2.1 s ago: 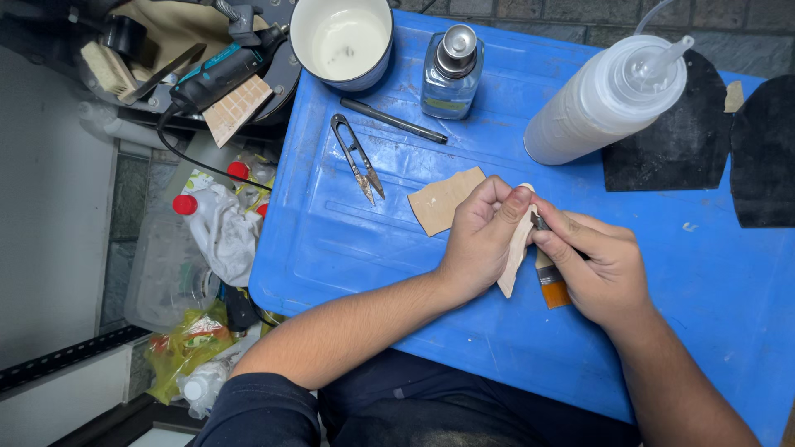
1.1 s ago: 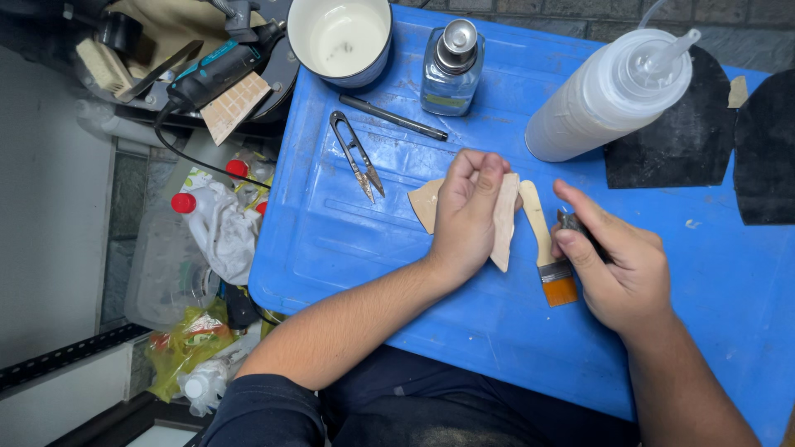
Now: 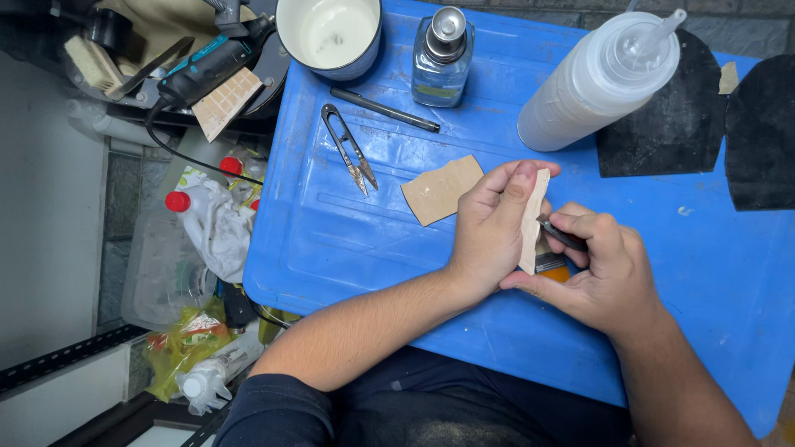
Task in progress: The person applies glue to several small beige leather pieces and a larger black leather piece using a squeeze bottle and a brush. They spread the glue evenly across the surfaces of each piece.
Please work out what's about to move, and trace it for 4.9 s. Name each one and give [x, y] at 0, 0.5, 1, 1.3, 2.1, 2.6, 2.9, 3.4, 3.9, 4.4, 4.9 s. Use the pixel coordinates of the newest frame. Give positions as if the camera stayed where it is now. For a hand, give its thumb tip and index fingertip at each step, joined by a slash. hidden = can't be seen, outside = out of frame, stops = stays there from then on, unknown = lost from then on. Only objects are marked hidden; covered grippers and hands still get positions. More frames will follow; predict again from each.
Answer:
half-round beige leather piece: [533, 221] [529, 222] [526, 221] [526, 221] [527, 220] [525, 220] [525, 219] [525, 218] [522, 213] [523, 203] [545, 222]
black and red craft knife: [565, 236] [545, 235] [539, 237] [540, 237] [548, 231] [532, 224] [531, 225] [530, 229] [534, 237] [593, 240] [621, 215]
left hand: [525, 169]/[555, 172] [524, 172]/[551, 176] [524, 172]/[550, 177] [524, 174]/[548, 178] [525, 173]/[548, 175] [526, 171]/[549, 175] [527, 170]/[549, 177] [525, 170]/[549, 176] [516, 165]/[543, 168] [517, 160]/[535, 144] [561, 201]/[566, 168]
right hand: [507, 287]/[560, 222] [506, 288]/[546, 229] [506, 286]/[544, 241] [507, 285]/[543, 240] [506, 284]/[557, 231] [502, 285]/[540, 233] [505, 279]/[539, 237] [505, 279]/[542, 249] [504, 277]/[543, 240] [544, 255]/[591, 223] [611, 220]/[614, 188]

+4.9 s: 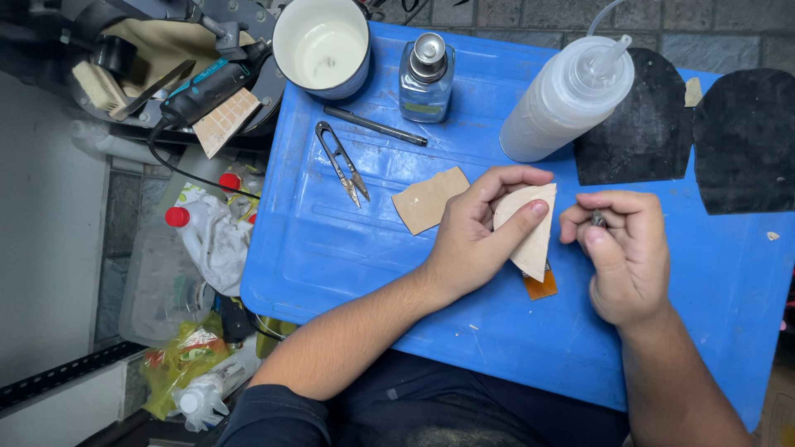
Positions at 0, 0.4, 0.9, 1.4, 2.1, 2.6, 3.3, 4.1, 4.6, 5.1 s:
half-round beige leather piece: [527, 230] [514, 238] [519, 251] [517, 254] [514, 253] [516, 253] [516, 244] [518, 242] [507, 232] [510, 235]
black and red craft knife: [599, 222] [577, 240] [571, 237] [570, 237] [568, 236] [567, 235] [559, 241] [553, 219] [541, 252] [539, 254]
left hand: [541, 210]/[545, 178] [522, 189]/[534, 189] [528, 206]/[532, 203] [528, 207]/[533, 210] [527, 205]/[532, 211] [526, 205]/[532, 211] [519, 199]/[522, 201] [521, 203]/[524, 198] [506, 184]/[508, 186] [511, 190]/[509, 192]
right hand: [590, 227]/[591, 196] [552, 233]/[557, 216] [548, 233]/[552, 205] [546, 234]/[551, 210] [546, 234]/[551, 209] [544, 233]/[551, 206] [539, 242]/[542, 197] [554, 228]/[559, 202] [526, 257]/[531, 245] [520, 251]/[529, 244]

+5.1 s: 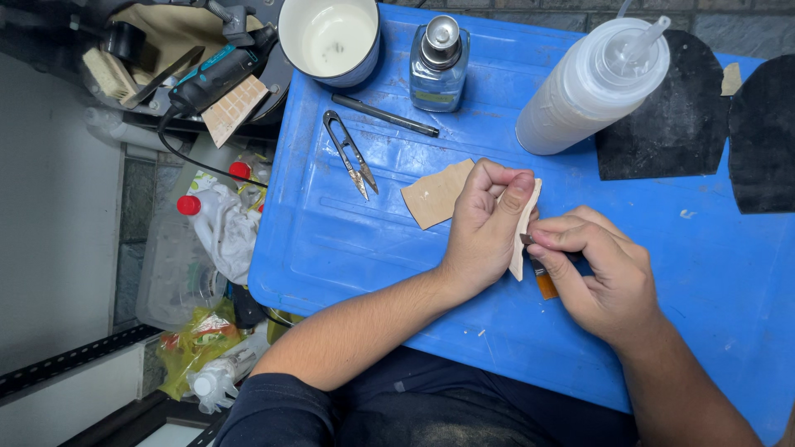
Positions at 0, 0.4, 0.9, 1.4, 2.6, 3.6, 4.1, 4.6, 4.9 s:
half-round beige leather piece: [522, 230] [522, 231] [522, 231] [521, 232] [519, 207] [536, 203] [374, 201] [472, 244] [469, 245]
black and red craft knife: [553, 251] [553, 251] [556, 251] [558, 253] [602, 244] [621, 235] [603, 215] [626, 237] [640, 250]
flat brush with wooden handle: [542, 273] [542, 273] [542, 273] [542, 273] [542, 273] [542, 273] [542, 273] [542, 273] [517, 261]
left hand: [524, 183]/[523, 184] [524, 182]/[525, 187] [528, 185]/[525, 188] [524, 183]/[522, 188] [514, 180]/[500, 162] [534, 190]/[520, 154] [367, 191]/[366, 165] [454, 263]/[456, 219] [461, 266]/[457, 204]
right hand: [532, 247]/[543, 241] [534, 249]/[547, 245] [533, 248]/[545, 242] [534, 252]/[544, 243] [544, 251]/[557, 208] [571, 232]/[573, 203] [589, 213]/[591, 189] [571, 218]/[594, 212] [532, 246]/[547, 206]

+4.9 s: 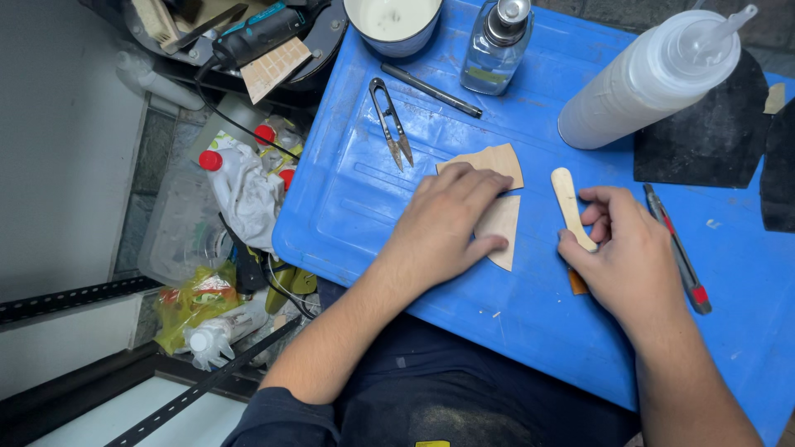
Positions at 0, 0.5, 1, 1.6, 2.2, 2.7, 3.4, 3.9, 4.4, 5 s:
half-round beige leather piece: [502, 230] [542, 225] [541, 249] [541, 249] [541, 249] [541, 249] [563, 182] [554, 186] stops
rectangular beige leather piece: [484, 166] [484, 166] [517, 175] [474, 179] [431, 156] stops
flat brush with wooden handle: [575, 227] [755, 195] [754, 208] [705, 218] [674, 243] [722, 247] [746, 231] [714, 181] [690, 175] [687, 178]
white glue squeeze bottle: [641, 83] [641, 83] [641, 83] [641, 83] [641, 83] [741, 167] [764, 166] [717, 146] [691, 148] [684, 149]
left hand: [497, 244]/[504, 182] [543, 271]/[557, 254] [503, 204]/[505, 156] [468, 180]/[468, 152] [695, 130]/outside [605, 272]/[641, 171] [577, 205]/[543, 145] [515, 199]/[521, 155] [499, 176]/[536, 180] [499, 174]/[530, 175]
right hand: [566, 236]/[586, 199] [753, 193]/[757, 188] [758, 188]/[741, 198] [724, 191]/[712, 206] [664, 205]/[646, 195] outside/[696, 157] outside/[750, 171] [665, 179]/[686, 167] [622, 178]/[644, 169] [622, 177]/[645, 162]

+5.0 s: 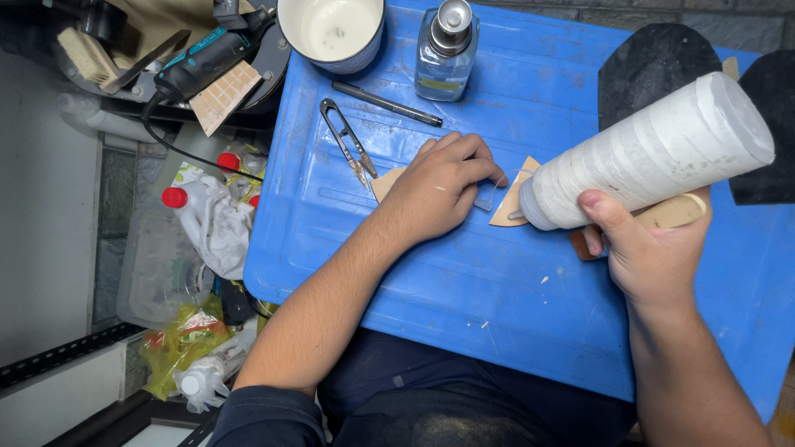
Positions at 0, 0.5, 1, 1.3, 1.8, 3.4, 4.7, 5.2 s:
flat brush with wooden handle: [646, 221] [649, 212] [659, 207] [663, 206] [686, 216] [649, 213] [666, 199] [700, 151]
white glue squeeze bottle: [646, 156] [653, 145] [672, 135] [683, 133] [693, 142] [692, 140] hidden hidden
left hand: [468, 187]/[500, 184] [469, 184]/[497, 181] [472, 180]/[505, 171] [484, 176]/[513, 163] [512, 179]/[520, 171] [522, 193]/[525, 184] unknown
right hand: [588, 188]/[610, 168] [598, 171]/[638, 146] [618, 158]/[663, 132] [626, 152]/[682, 127] [640, 163]/[692, 137] [670, 163]/[654, 164] [718, 167]/[669, 146] [709, 142]/[713, 132]

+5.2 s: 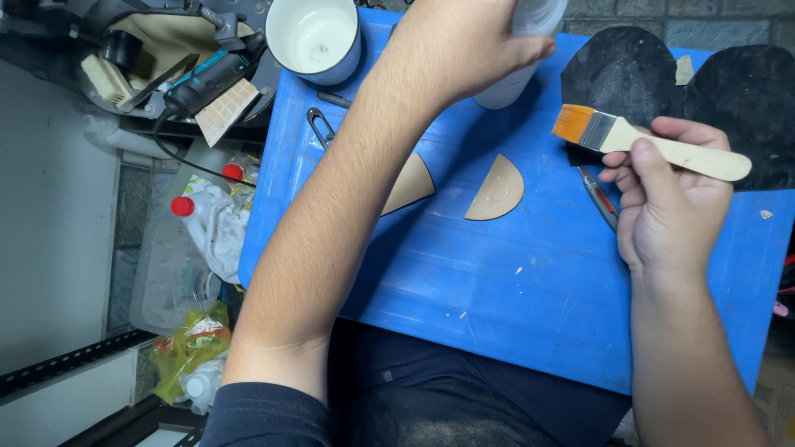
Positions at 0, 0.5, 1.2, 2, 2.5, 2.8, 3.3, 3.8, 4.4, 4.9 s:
half-round beige leather piece: [498, 191] [498, 191] [504, 209] [511, 203] [511, 202] [506, 203] [506, 202] [506, 204] [512, 204] [503, 210]
flat brush with wooden handle: [651, 147] [637, 139] [572, 161] [617, 142] [630, 164] [620, 177] [575, 226] [608, 211] [593, 242] [573, 233]
right hand: [656, 137]/[662, 128] [619, 149]/[643, 136] [559, 175]/[571, 154] [594, 158]/[617, 146] [597, 161]/[628, 153] [588, 177]/[633, 163] [552, 223]/[578, 212] [578, 204]/[618, 200] [556, 224]/[582, 223] [547, 230]/[576, 221]

